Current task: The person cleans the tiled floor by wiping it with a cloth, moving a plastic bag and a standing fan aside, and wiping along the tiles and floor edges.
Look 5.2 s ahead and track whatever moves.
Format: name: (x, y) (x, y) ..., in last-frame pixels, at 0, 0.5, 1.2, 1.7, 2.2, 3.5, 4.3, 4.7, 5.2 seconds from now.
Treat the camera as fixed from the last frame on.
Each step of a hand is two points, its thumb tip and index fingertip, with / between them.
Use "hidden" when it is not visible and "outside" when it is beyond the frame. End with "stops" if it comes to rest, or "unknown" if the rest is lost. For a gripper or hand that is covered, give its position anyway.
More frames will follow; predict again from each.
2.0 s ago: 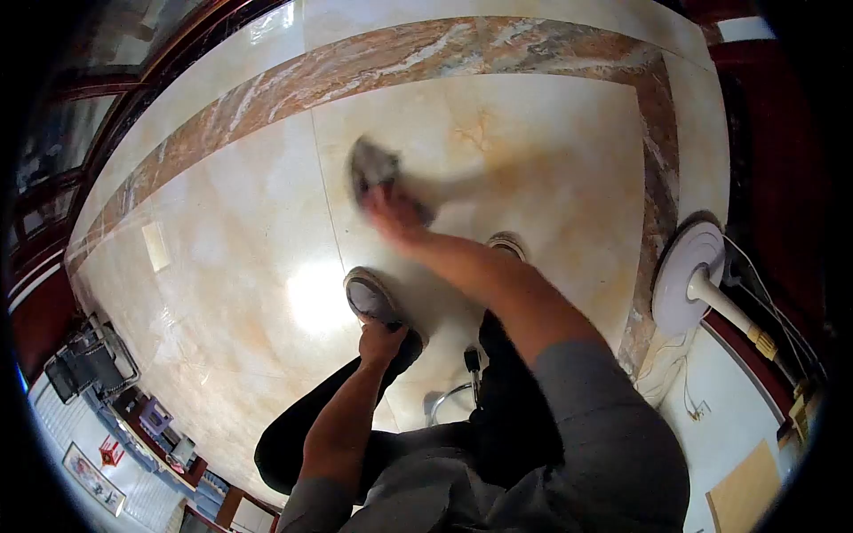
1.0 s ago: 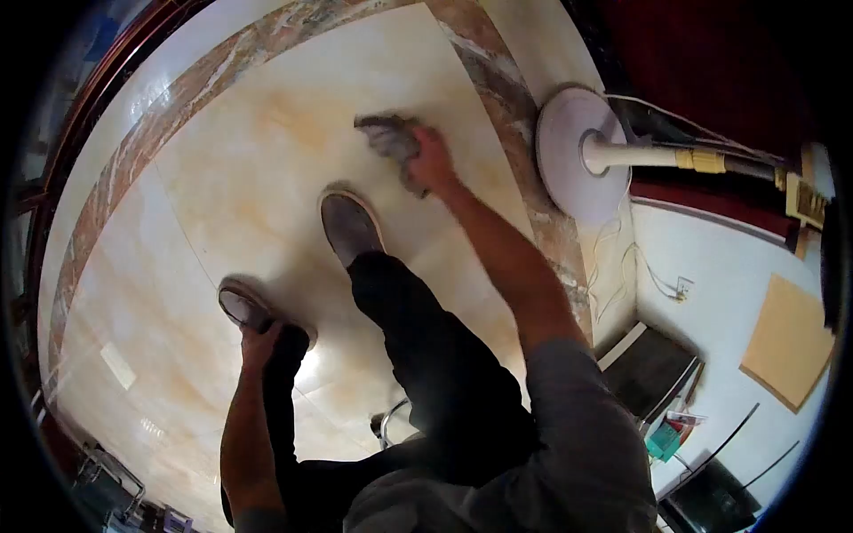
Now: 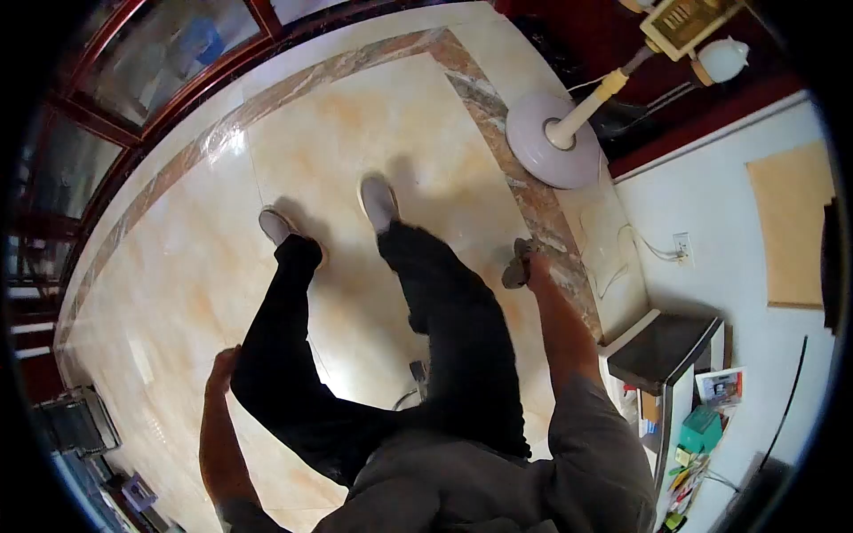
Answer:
grey cleaning cloth: (518, 264) (520, 249) (410, 171) (456, 143) (284, 211) (393, 132) (456, 169) (281, 233) (422, 180)
left hand: (239, 345)/(248, 353) (272, 300)/(260, 302) (335, 315)/(302, 300) (329, 281)/(300, 292) (323, 279)/(292, 290) (319, 287)/(292, 295) (318, 287)/(291, 293) (317, 282)/(294, 292) (324, 288)/(298, 296)
right hand: (523, 250)/(523, 248) (524, 246)/(532, 229) (411, 189)/(414, 172) (455, 147)/(461, 139) (290, 211)/(285, 195) (385, 134)/(396, 121) (452, 164)/(463, 150) (283, 247)/(274, 235) (417, 182)/(415, 172)

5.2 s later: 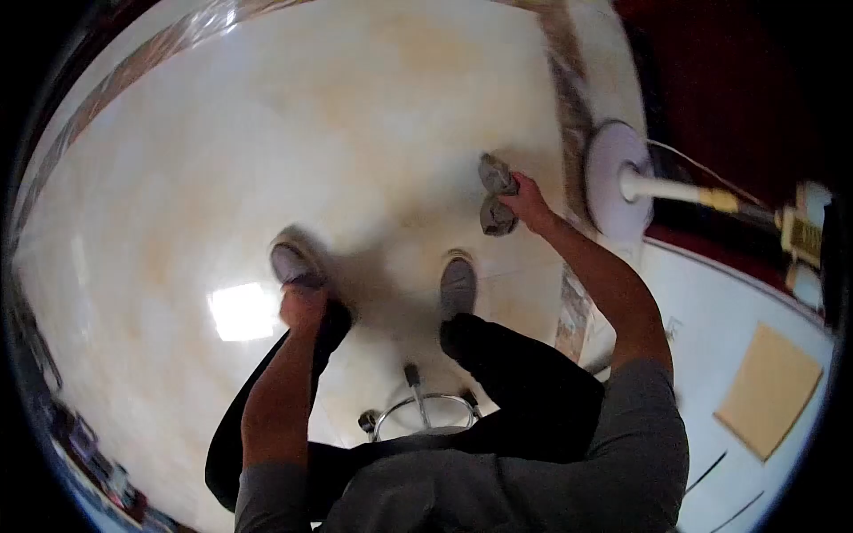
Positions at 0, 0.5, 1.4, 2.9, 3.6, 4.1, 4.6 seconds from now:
grey cleaning cloth: (497, 195) (450, 186) stops
standing fan with round lilac base: (720, 200) (720, 200) (712, 201) (690, 327) (682, 357) (682, 363) (678, 365)
left hand: (325, 290)/(285, 290) (302, 299)/(288, 294) (202, 381)/(185, 369) (232, 391)/(216, 353) (259, 429)/(237, 385) (269, 433)/(244, 385) (258, 427)/(237, 379)
right hand: (493, 197)/(491, 178) (487, 189)/(513, 176) (732, 190)/(725, 191) (706, 319)/(703, 316) (697, 349)/(694, 347) (698, 353)/(693, 352) (693, 358)/(691, 355)

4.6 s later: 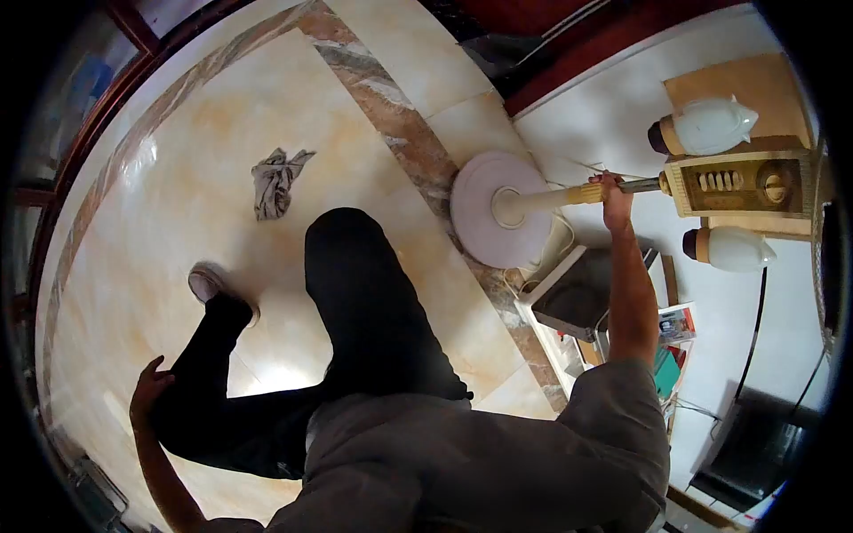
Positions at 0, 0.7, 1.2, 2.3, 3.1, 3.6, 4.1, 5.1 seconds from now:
grey cleaning cloth: (277, 181) (277, 181) (277, 181) (277, 181) (277, 181) (277, 181) (251, 236) (300, 168)
left hand: (171, 380)/(162, 355) (172, 390)/(162, 369) (180, 412)/(165, 387) (212, 433)/(192, 415) (256, 462)/(230, 456) (289, 390)/(264, 396) (285, 382)/(262, 391) (288, 383)/(268, 393)
right hand: (605, 175)/(601, 175) (597, 173)/(600, 179) (602, 172)/(599, 173) (585, 177)/(582, 184) (368, 285)/(365, 274) (316, 234)/(317, 206) (260, 235)/(253, 217) (301, 189)/(297, 171)

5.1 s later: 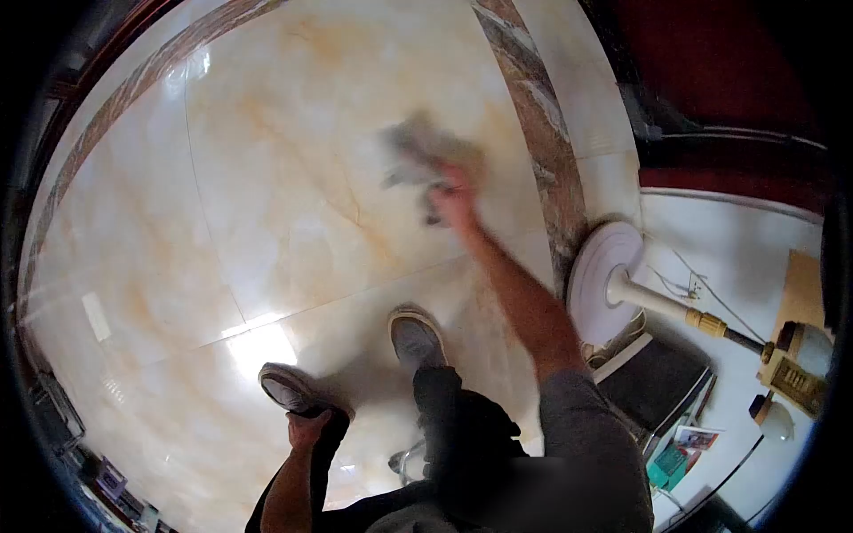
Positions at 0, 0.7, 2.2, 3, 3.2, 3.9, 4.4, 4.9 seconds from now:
grey cleaning cloth: (422, 160) (458, 155) (460, 152) (458, 190) (466, 219) (242, 252) (424, 127) (205, 350)
left hand: (330, 414)/(297, 412) (330, 414)/(297, 408) (330, 413)/(301, 405) (330, 415)/(296, 410) (329, 414)/(296, 408) (326, 412)/(295, 417) (312, 403)/(294, 416) (309, 404)/(292, 417)
right hand: (425, 193)/(426, 167) (464, 189)/(463, 160) (456, 171)/(463, 146) (457, 209)/(459, 177) (478, 228)/(479, 201) (262, 278)/(255, 263) (392, 137)/(401, 109) (210, 343)/(196, 331)

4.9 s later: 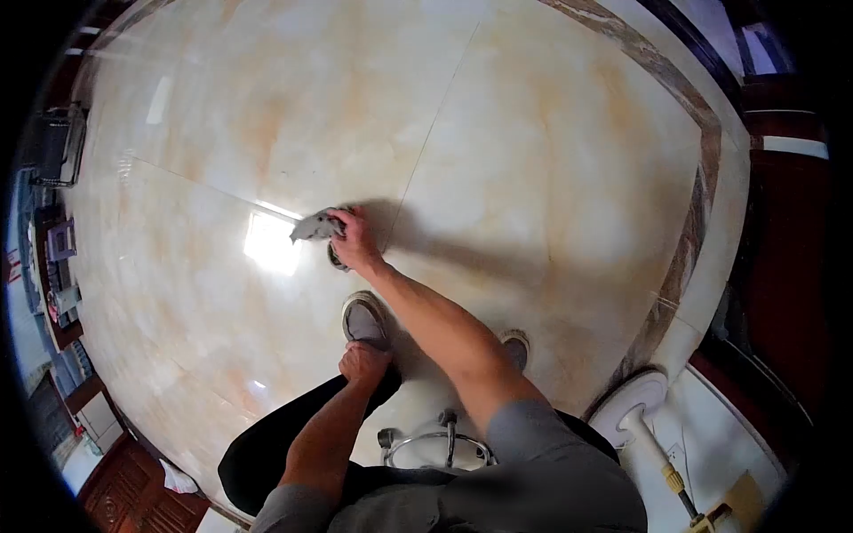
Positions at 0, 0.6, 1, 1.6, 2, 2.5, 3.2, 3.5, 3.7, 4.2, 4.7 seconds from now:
grey cleaning cloth: (324, 232) (644, 355) (528, 252) (584, 272) (569, 286) (577, 292) (584, 436) (529, 465) (514, 483) (491, 492) (516, 473)
left hand: (390, 353)/(357, 352) (405, 345)/(377, 345) (401, 336)/(372, 335) (402, 338)/(374, 336) (403, 340)/(377, 336) (400, 338)/(373, 334) (399, 357)/(364, 325) (361, 454)/(345, 415) (354, 506)/(343, 474) (337, 510)/(325, 495) (351, 504)/(323, 485)
right hand: (344, 233)/(339, 210) (645, 343)/(651, 338) (522, 281)/(531, 261) (565, 295)/(575, 282) (571, 297)/(588, 281) (557, 311)/(572, 296) (592, 437)/(596, 426) (532, 468)/(535, 461) (517, 482)/(518, 479) (494, 491)/(489, 483) (513, 477)/(522, 471)

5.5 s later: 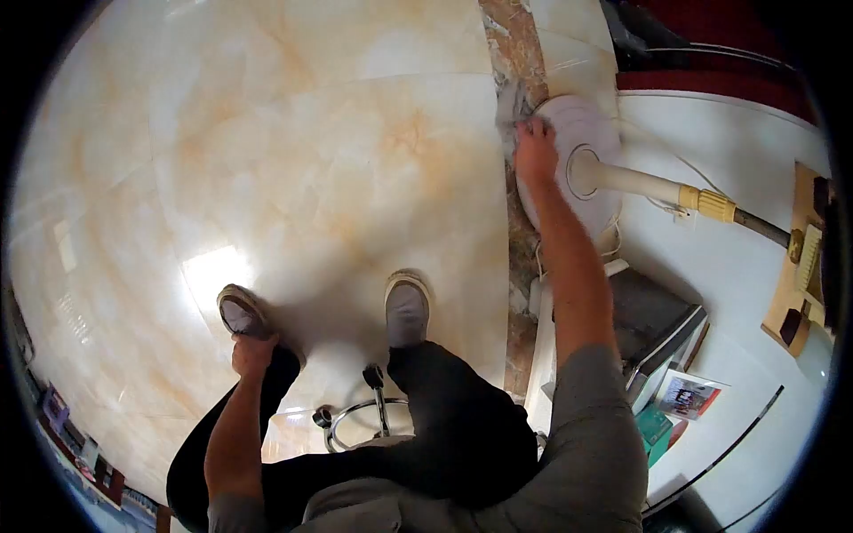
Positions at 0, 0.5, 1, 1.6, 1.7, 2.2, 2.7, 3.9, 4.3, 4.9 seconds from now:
grey cleaning cloth: (514, 113) (556, 174) (541, 178) (562, 109) (537, 150) (578, 109) (583, 221) (392, 142) (442, 106) (155, 230)
left hand: (277, 338)/(239, 339) (278, 336)/(240, 339) (283, 334)/(244, 337) (281, 338)/(244, 338) (281, 337)/(244, 336) (283, 337)/(247, 334) (282, 338)/(250, 336) (278, 340)/(240, 342) (266, 338)/(230, 341) (262, 342)/(221, 338)
right hand: (521, 149)/(521, 130) (563, 183)/(577, 165) (524, 201)/(533, 180) (549, 137)/(559, 121) (531, 183)/(542, 163) (559, 129)/(569, 119) (565, 234)/(581, 222) (370, 174)/(372, 152) (430, 128)/(447, 96) (160, 246)/(153, 216)

